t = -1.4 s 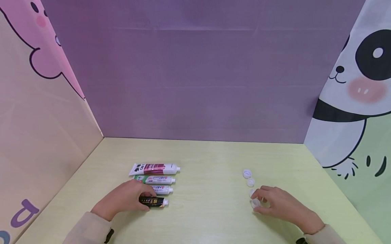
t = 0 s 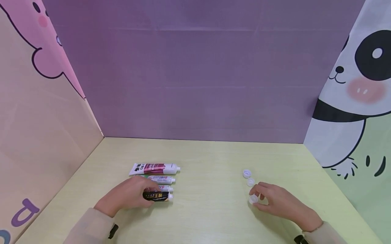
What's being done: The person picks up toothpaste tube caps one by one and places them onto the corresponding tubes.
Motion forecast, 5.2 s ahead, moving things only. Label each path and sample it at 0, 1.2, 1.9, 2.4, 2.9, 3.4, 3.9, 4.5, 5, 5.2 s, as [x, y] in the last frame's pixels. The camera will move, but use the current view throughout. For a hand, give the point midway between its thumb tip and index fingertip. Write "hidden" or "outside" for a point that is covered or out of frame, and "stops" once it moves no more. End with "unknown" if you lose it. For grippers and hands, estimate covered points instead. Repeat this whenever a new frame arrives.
black toothpaste tube: [150, 196] [169, 193] [181, 191] [188, 191] [195, 191] [200, 191] stops
white toothpaste cap: [253, 199] [240, 193] [233, 192] [230, 191] [228, 191] [225, 193] [222, 192] stops
left hand: [152, 196] [168, 193] [180, 191] [187, 190] [194, 191] [198, 191] stops
right hand: [247, 198] [232, 192] [227, 190] [224, 190] [221, 191] [219, 193] [217, 192] stops

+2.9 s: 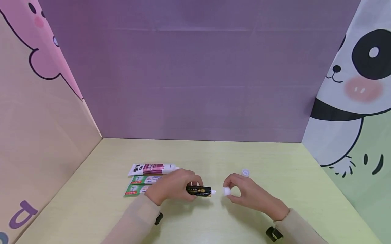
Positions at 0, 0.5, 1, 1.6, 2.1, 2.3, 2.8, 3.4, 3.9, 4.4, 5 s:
white toothpaste cap: [227, 191] [224, 193] [221, 192] stops
right hand: [220, 190] [218, 193] [216, 192] [214, 190] [216, 190] [217, 190] [213, 187] [214, 190] [214, 189] [216, 190] [213, 189]

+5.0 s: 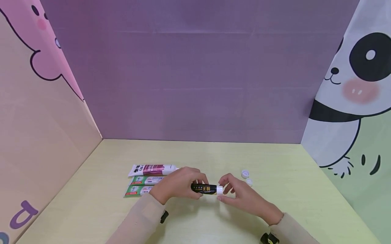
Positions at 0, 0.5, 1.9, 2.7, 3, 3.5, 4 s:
black toothpaste tube: [199, 188] [199, 189] [199, 186] [201, 186] [200, 186] [207, 186] [208, 190]
white toothpaste cap: [220, 190] [220, 191] [220, 188] [222, 188] [224, 187] [232, 187] [234, 192]
left hand: [199, 190] [199, 190] [198, 187] [201, 187] [198, 186] [192, 186] [193, 190]
right hand: [213, 189] [213, 191] [212, 190] [213, 190] [215, 188] [223, 189] [224, 193]

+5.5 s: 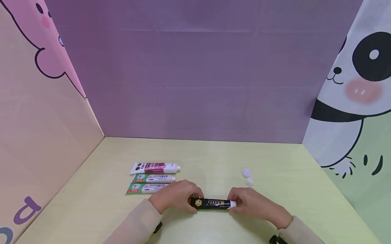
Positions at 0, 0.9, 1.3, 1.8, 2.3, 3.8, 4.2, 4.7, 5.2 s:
green and white toothpaste tube: [148, 188] [148, 188] [148, 188] [148, 188] [148, 188] [156, 186] [158, 183] [162, 182] [167, 182]
left hand: [194, 203] [188, 194] [177, 188] [165, 185] [155, 187] [153, 187] [155, 184] [159, 183] [163, 183]
right hand: [223, 204] [224, 200] [227, 197] [233, 191] [239, 188] [245, 187] [244, 190] stops

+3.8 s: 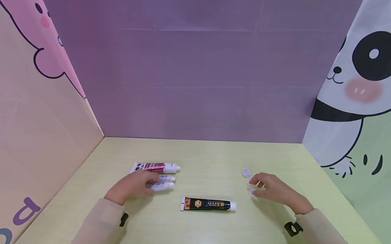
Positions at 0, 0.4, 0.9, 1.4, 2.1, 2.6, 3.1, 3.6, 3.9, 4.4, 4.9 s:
green and white toothpaste tube: [155, 186] [156, 184] [160, 183] [165, 183] [172, 183] [178, 184] [186, 185] [193, 185] [195, 186] [198, 186] [201, 187]
white toothpaste cap: [252, 192] [252, 192] [252, 192] [252, 192] [251, 192] [247, 191] [242, 189] [238, 189] [234, 188] [231, 185] [229, 185]
left hand: [153, 187] [154, 185] [159, 183] [163, 183] [170, 183] [176, 183] [184, 183] [190, 184] [193, 184] [196, 185] [199, 186]
right hand: [244, 187] [244, 190] [244, 190] [245, 191] [242, 191] [239, 190] [235, 189] [232, 189] [228, 188] [222, 185] [223, 185]

